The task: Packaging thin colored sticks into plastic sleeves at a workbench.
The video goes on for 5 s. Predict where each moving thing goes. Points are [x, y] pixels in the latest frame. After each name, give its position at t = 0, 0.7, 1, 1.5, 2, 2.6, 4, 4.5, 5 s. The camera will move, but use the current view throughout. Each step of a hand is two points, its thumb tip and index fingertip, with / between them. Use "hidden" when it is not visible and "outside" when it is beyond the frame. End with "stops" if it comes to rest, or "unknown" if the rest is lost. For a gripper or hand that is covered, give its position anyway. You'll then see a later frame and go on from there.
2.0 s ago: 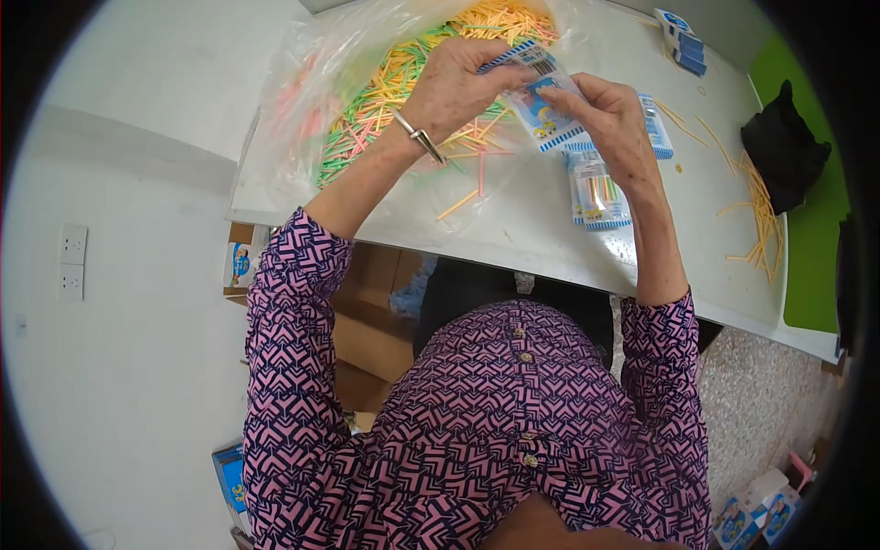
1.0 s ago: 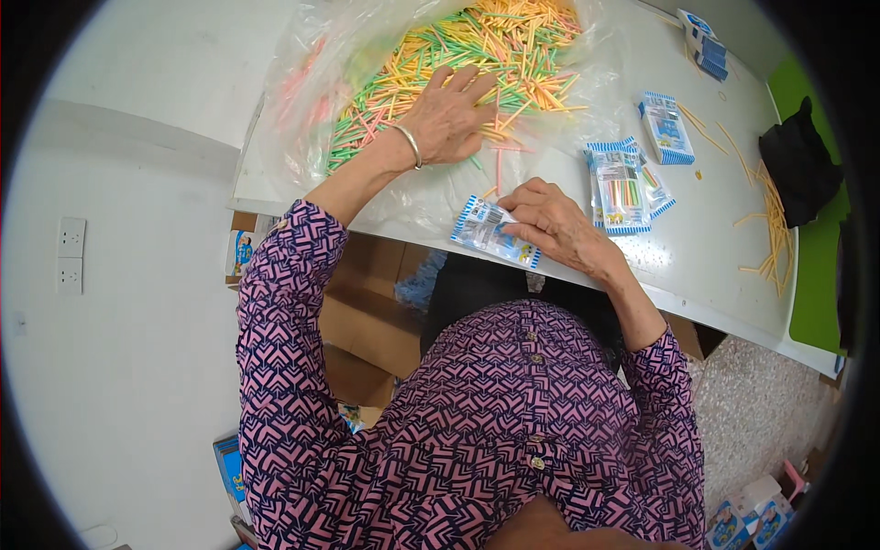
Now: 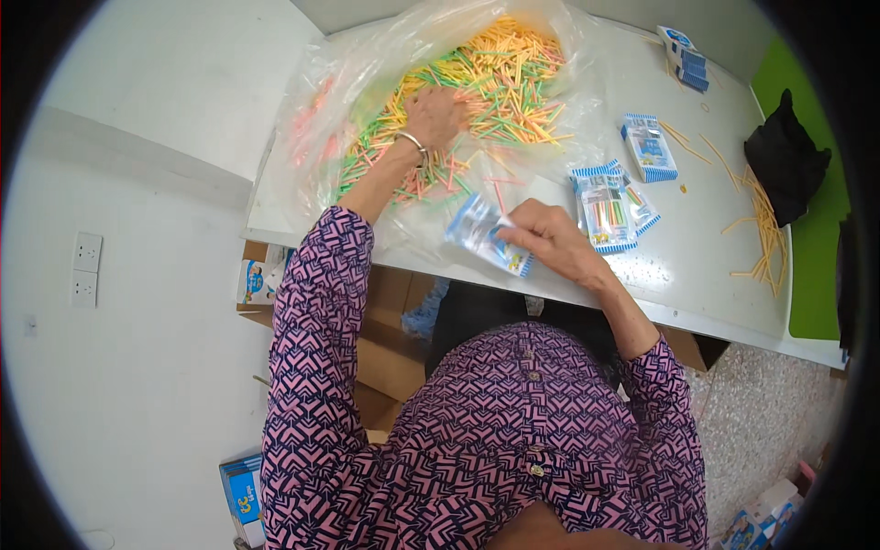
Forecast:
blue and white plastic sleeve: [490, 236] [497, 96] [501, 91] [502, 147] [507, 161] [507, 153] [556, 158] [539, 184] [565, 197]
bunch of colored sticks: hidden [447, 105] [449, 99] [426, 79] [461, 115] [505, 158] [557, 165] [540, 190] [563, 202]
single orange stick: [471, 227] [471, 227] [471, 227] [471, 227] [471, 227] [471, 227] hidden [492, 103] hidden
left hand: [464, 108]/[455, 100] [479, 91]/[482, 95] [468, 90]/[476, 102] [423, 54]/[452, 68] [482, 97]/[513, 111] [507, 138]/[509, 105] [478, 218]/[481, 210] [490, 97]/[486, 82] [553, 159]/[554, 156]
right hand: [507, 233]/[505, 232] [497, 96]/[483, 92] [503, 95]/[492, 92] [519, 151]/[513, 159] [520, 164]/[510, 170] [525, 151]/[508, 154] [558, 165]/[553, 173] [541, 195]/[548, 208] [560, 203]/[562, 214]

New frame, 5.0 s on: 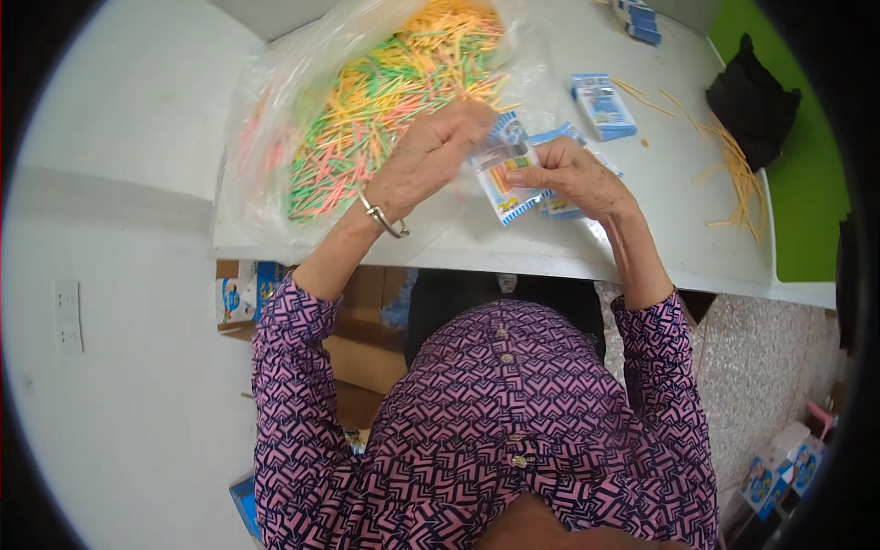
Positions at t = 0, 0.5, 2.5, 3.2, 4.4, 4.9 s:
blue and white plastic sleeve: [509, 170] [546, 188] [532, 190] stops
blue and white plastic sleeve: [602, 106] [597, 105] [418, 243] [416, 239] [427, 238] [426, 198]
bunch of colored sticks: [509, 176] [547, 193] [535, 195] stops
left hand: [492, 132]/[494, 129] [543, 156]/[539, 133] [360, 124]/[365, 107] [388, 115]/[384, 97] [403, 112]/[405, 102] [417, 70]/[404, 46]
right hand: [509, 178]/[514, 188] [602, 99]/[624, 106] [427, 228]/[444, 227] [426, 225]/[449, 224] [436, 220]/[462, 222] [438, 187]/[443, 197]

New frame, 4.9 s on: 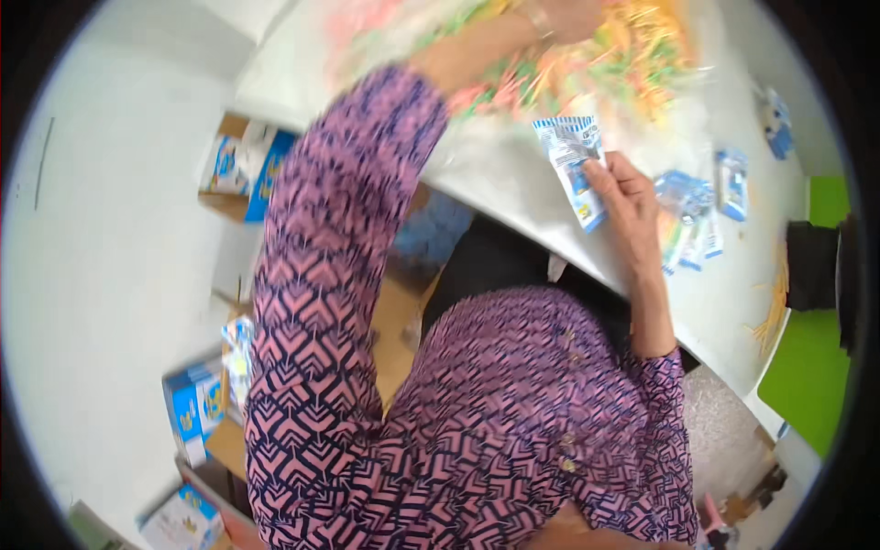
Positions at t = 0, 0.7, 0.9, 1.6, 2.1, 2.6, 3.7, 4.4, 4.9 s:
blue and white plastic sleeve: [576, 169] [615, 50] [607, 50] [612, 48] [593, 105] [606, 114] [610, 108] [624, 125] [677, 155]
bunch of colored sticks: hidden [558, 24] [550, 24] [563, 30] outside [601, 19] [609, 111] [623, 131] [675, 163]
left hand: [601, 28]/outside [601, 33]/[595, 29] [594, 35]/[587, 30] [595, 24]/[602, 42] outside outside/[651, 63] [642, 52]/[624, 47] [652, 106]/[653, 78] [593, 107]/[590, 97]
right hand: [590, 164]/[585, 175] [610, 50]/[595, 37] [606, 52]/[590, 40] [614, 50]/[603, 39] [610, 111]/[593, 115] [621, 117]/[599, 125] [625, 107]/[604, 94] [628, 141]/[608, 131] [667, 159]/[655, 155]

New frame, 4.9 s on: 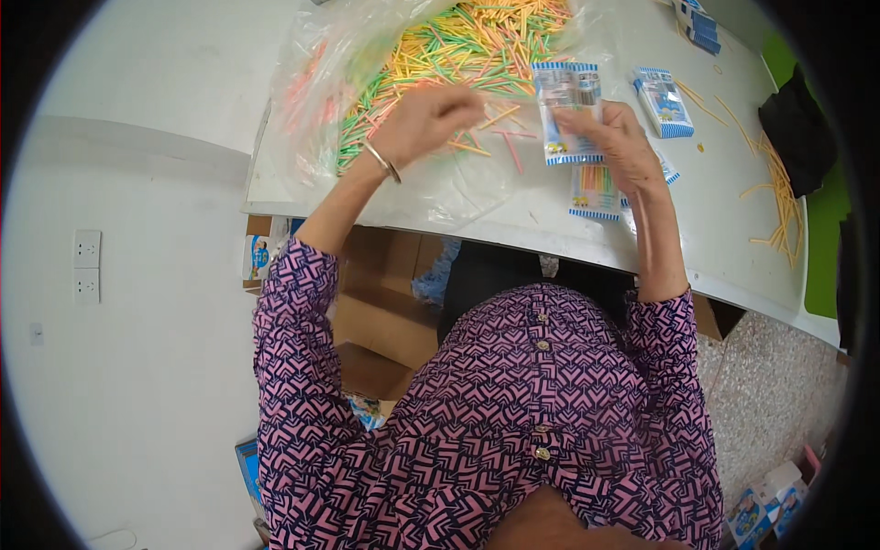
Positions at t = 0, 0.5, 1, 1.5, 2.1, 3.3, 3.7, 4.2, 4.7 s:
blue and white plastic sleeve: [571, 113] [552, 125] [536, 150] [561, 175] [587, 179] [618, 175] stops
blue and white plastic sleeve: [663, 102] [663, 102] [663, 102] [663, 102] [663, 102] [666, 95] [653, 90] [653, 74] [553, 87]
bunch of colored sticks: [571, 121] [553, 133] [537, 157] [562, 181] [591, 180] [618, 178] stops
single orange stick: [470, 148] [486, 120] [510, 76] hidden hidden hidden hidden hidden hidden
pile of filled plastic sleeves: [652, 165] [652, 165] [652, 165] [652, 165] [631, 164] [650, 162] stops
left hand: [476, 117]/[477, 109] [457, 124]/[471, 106] [500, 64]/[498, 49] [559, 151]/[558, 142] [579, 206]/[585, 173] [599, 187]/[601, 149] [588, 82]/[577, 49] [576, 54]/[562, 25] [525, 58]/[528, 53]
right hand: [556, 122]/[553, 125] [544, 131]/[541, 138] [531, 156]/[526, 161] [558, 177]/[558, 180] [639, 138]/[653, 162] [675, 95]/[688, 96] [666, 87]/[677, 85] [671, 65]/[671, 59] [567, 80]/[564, 80]

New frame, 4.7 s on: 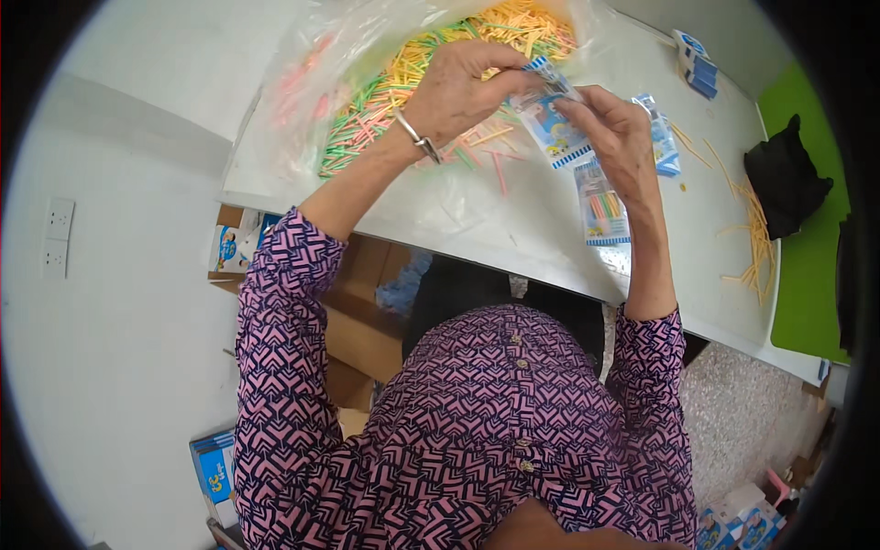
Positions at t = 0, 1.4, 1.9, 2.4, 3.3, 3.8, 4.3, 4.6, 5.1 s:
blue and white plastic sleeve: [551, 113] [422, 255] [484, 94] [439, 58] [489, 85] [486, 98] [473, 145] stops
bunch of mostly pink sticks: hidden hidden [388, 82] [440, 133] [441, 88] [408, 87] [420, 64] [419, 77] [435, 102]
left hand: [530, 82]/[533, 77] [370, 135]/[374, 118] [398, 93]/[403, 95] [456, 110]/[468, 125] [470, 90]/[465, 88] [415, 65]/[432, 73] [427, 42]/[466, 63] [428, 55]/[471, 79] [448, 82]/[469, 95]
right hand: [565, 108]/[561, 108] [438, 244]/[441, 243] [491, 100]/[476, 97] [448, 60]/[441, 67] [491, 86]/[473, 81] [506, 93]/[497, 95] [489, 145]/[481, 153] stops

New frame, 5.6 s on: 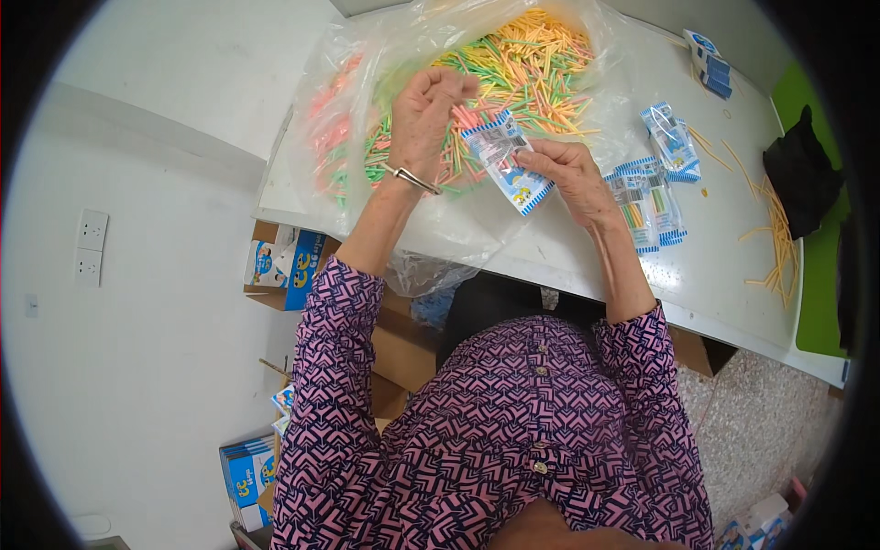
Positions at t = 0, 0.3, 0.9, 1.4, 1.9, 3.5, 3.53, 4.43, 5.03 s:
blue and white plastic sleeve: [507, 162] [513, 160] [514, 153] [538, 166] [579, 175] [564, 232] stops
blue and white plastic sleeve: [670, 139] [670, 139] [670, 139] [670, 139] [670, 139] [552, 191] [548, 189] [511, 206] [470, 251]
bunch of mostly pink sticks: [492, 143] [510, 163] [513, 163] [533, 175] [573, 183] [572, 230] stops
left hand: [455, 78]/[469, 87] [501, 107]/[511, 105] [512, 130]/[511, 106] [545, 148]/[539, 117] [582, 160]/[580, 136] [543, 166]/[544, 159] [540, 167]/[541, 161] [494, 188]/[490, 183] [440, 150]/[467, 115]
right hand: [522, 160]/[510, 155] [525, 151]/[513, 152] [519, 162]/[508, 160] [537, 177]/[529, 178] [571, 186]/[566, 192] [564, 177]/[567, 173] [561, 178]/[564, 175] [521, 204]/[528, 211] [483, 252]/[490, 245]

